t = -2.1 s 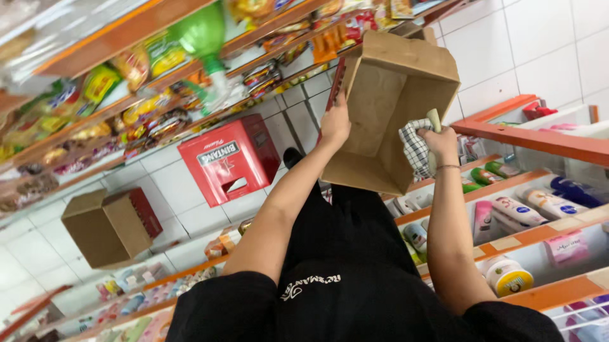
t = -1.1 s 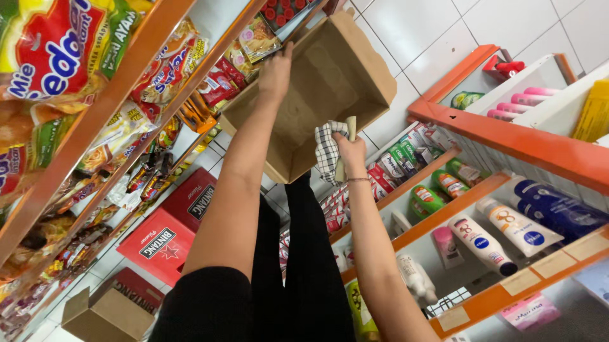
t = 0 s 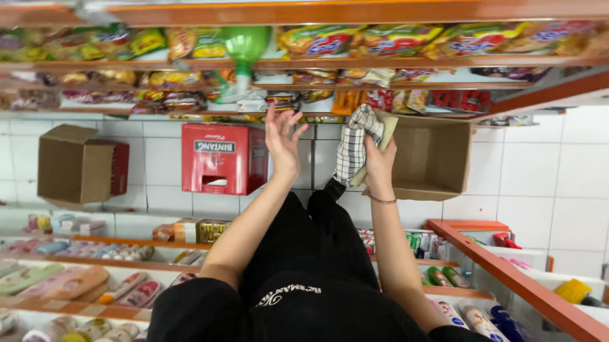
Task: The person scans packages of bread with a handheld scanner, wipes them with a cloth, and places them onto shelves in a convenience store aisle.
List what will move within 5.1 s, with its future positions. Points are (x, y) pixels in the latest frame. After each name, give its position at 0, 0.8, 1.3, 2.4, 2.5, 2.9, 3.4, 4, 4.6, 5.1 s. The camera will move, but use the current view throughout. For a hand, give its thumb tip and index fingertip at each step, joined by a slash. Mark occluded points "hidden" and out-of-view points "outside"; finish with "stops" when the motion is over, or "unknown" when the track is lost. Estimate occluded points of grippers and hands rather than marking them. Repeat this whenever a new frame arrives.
checkered and pale green cloth bundle: (362, 144) (291, 123) (272, 146) (73, 188) (71, 186) (15, 188) outside outside outside (21, 156)
green spray bottle: (245, 53) (238, 56) (163, 149) (7, 166) (9, 165) outside outside outside outside (15, 144)
left hand: (270, 123)/(272, 103) (225, 104)/(224, 102) (134, 168)/(130, 159) outside outside outside outside outside (72, 180)/(87, 188) (76, 185)/(79, 187)
right hand: (366, 136)/(371, 124) (291, 115)/(299, 101) (265, 132)/(268, 119) (72, 193)/(48, 173) (69, 192)/(47, 174) (12, 191)/outside outside outside (0, 156)/outside (21, 159)/(20, 150)

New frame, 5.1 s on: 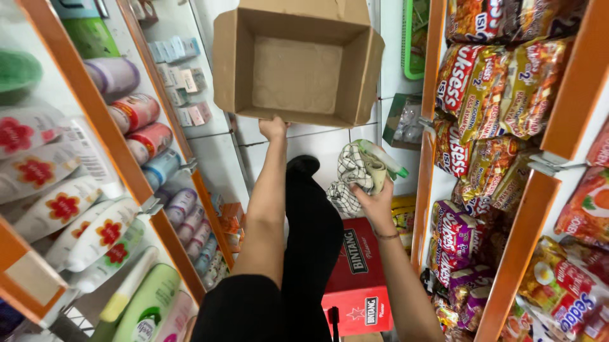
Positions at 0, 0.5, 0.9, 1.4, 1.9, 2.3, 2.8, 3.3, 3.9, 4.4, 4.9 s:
open brown cardboard box with wide flaps: (297, 65) (326, 118) (386, 246) outside outside outside outside outside outside outside outside
checkered and pale green cloth bundle: (356, 178) (397, 291) outside outside outside outside outside outside outside outside outside
green spray bottle: (377, 160) (441, 271) outside outside outside outside outside outside outside outside outside
left hand: (275, 113)/(271, 110) (264, 189)/(258, 179) outside/(319, 332) outside outside outside outside outside outside outside outside
right hand: (352, 184)/(363, 162) (392, 301)/(412, 267) outside outside outside outside outside outside outside outside outside

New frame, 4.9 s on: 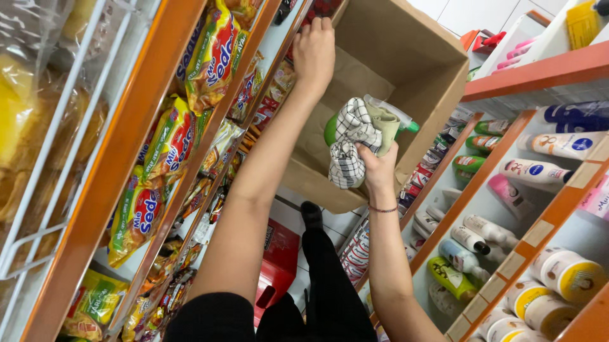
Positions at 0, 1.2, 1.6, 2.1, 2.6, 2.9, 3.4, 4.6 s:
open brown cardboard box with wide flaps: (371, 95) (385, 59) (385, 59) hidden hidden hidden hidden hidden
checkered and pale green cloth bundle: (360, 138) outside outside outside outside outside outside outside
green spray bottle: (373, 122) outside outside outside outside outside outside outside
left hand: (325, 31)/(324, 30) outside outside outside outside outside outside outside
right hand: (358, 144)/(364, 126) outside outside outside outside outside outside outside

